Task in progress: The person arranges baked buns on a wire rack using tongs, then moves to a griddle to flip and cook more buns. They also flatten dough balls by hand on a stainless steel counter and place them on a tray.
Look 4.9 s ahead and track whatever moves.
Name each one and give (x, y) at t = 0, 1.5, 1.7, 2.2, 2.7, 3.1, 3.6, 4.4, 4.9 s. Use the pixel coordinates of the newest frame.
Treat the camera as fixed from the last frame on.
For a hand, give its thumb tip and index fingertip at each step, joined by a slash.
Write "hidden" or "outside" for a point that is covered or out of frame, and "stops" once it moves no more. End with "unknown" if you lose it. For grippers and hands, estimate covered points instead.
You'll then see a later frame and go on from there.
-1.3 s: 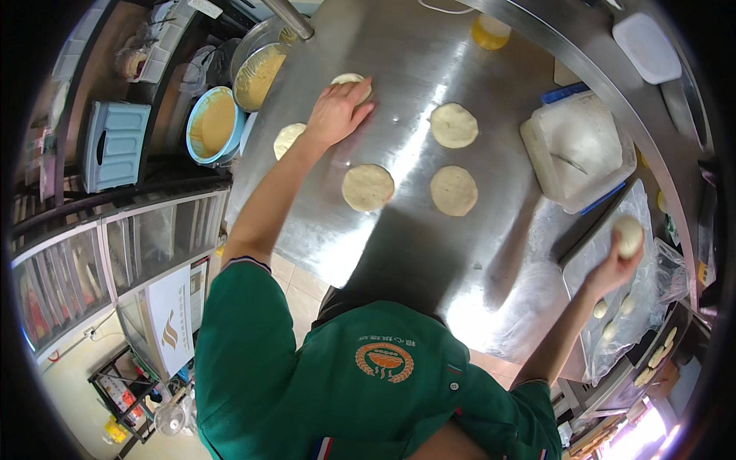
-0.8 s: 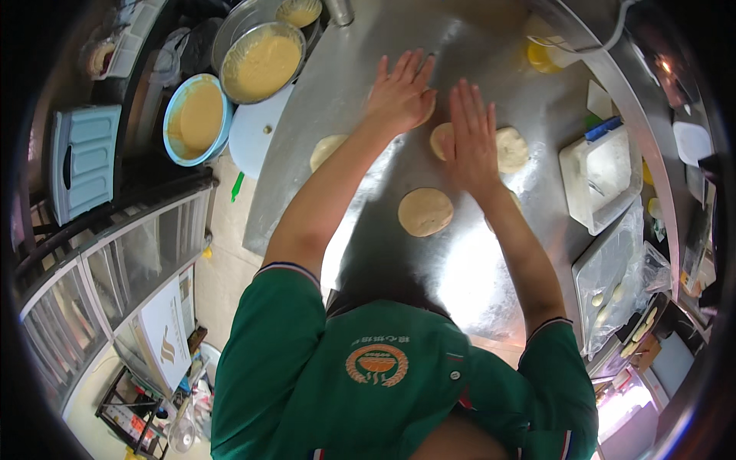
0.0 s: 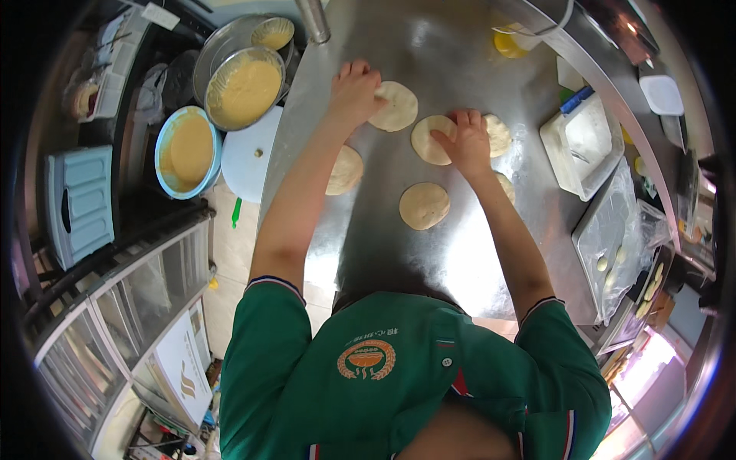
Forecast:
flattened dough piece: (393, 106) (540, 217) (539, 216) (546, 220) stops
round dough piece: (611, 279) (611, 279) (611, 279) (615, 274) (571, 248) (339, 88) (344, 103) (305, 225) (304, 224)
round dough piece: (621, 254) (621, 254) (621, 254) (621, 254) (614, 250) (623, 249) (408, 120) (357, 113) (356, 111)
clear plastic sheet: (621, 239) (610, 251) (609, 236) (619, 236) stops
left hand: (382, 94)/(383, 73) (533, 240)/(553, 217) (531, 241)/(551, 217) (596, 266)/(608, 250) (570, 246)/(570, 234) (359, 106)/(347, 77) (363, 100)/(350, 68) (307, 209)/(301, 180) (340, 218)/(315, 181)
right hand: (441, 130)/(452, 116) (605, 280)/(606, 289) (640, 272)/(640, 276) (616, 270)/(616, 272) (610, 246)/(612, 254) (621, 251)/(627, 247) (413, 130)/(418, 101) (343, 121)/(336, 89) (330, 103)/(343, 64)

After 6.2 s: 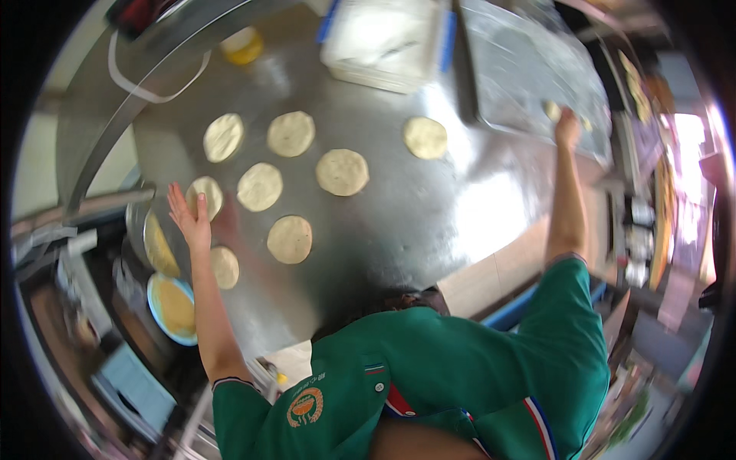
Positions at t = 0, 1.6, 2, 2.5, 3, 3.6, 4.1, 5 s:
small dough piece: (554, 112) (212, 232) (211, 245) (209, 250) stops
metal baking tray: (531, 75) (531, 75) (531, 75) (531, 75) (531, 75) (536, 89) (509, 70) (524, 72)
left hand: (203, 196)/(177, 185) (202, 210)/(179, 207) (220, 238)/(191, 223) (251, 271)/(220, 252) (324, 239)/(302, 203) (356, 226)/(331, 201) (410, 199)/(391, 170) (444, 187)/(437, 179)
right hand: (560, 108)/(561, 105) (263, 240)/(237, 217) (295, 261)/(272, 222) (318, 273)/(302, 238) (429, 236)/(435, 214) (526, 138)/(527, 125) (568, 103)/(581, 90) (487, 197)/(485, 172)

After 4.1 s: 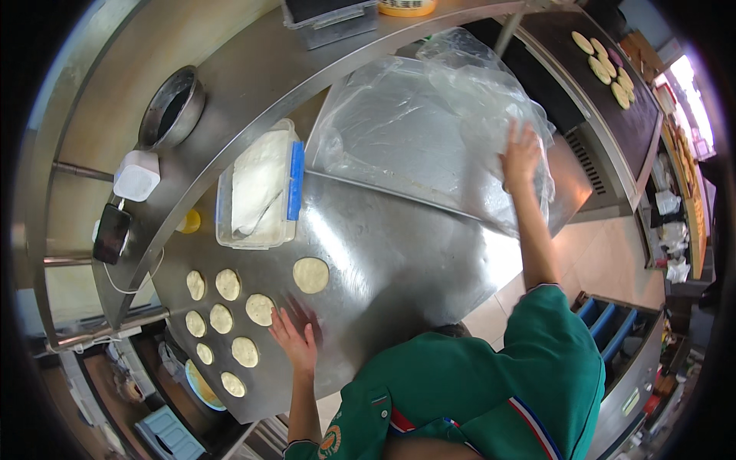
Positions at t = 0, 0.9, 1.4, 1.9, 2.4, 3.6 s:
clear tub of black filling: (331, 16) (331, 16) (331, 16) (357, 7) (395, 101) (366, 238)
left hand: (309, 325)/(284, 309) (330, 315)/(319, 311) (277, 343)/(266, 335) (276, 335)/(267, 325) (289, 326)/(280, 313) (317, 357)/(302, 335)
right hand: (499, 153)/(510, 127) (364, 321)/(346, 305) (325, 51)/(353, 37) outside/(382, 5) (455, 95)/(451, 106) (366, 329)/(369, 318)

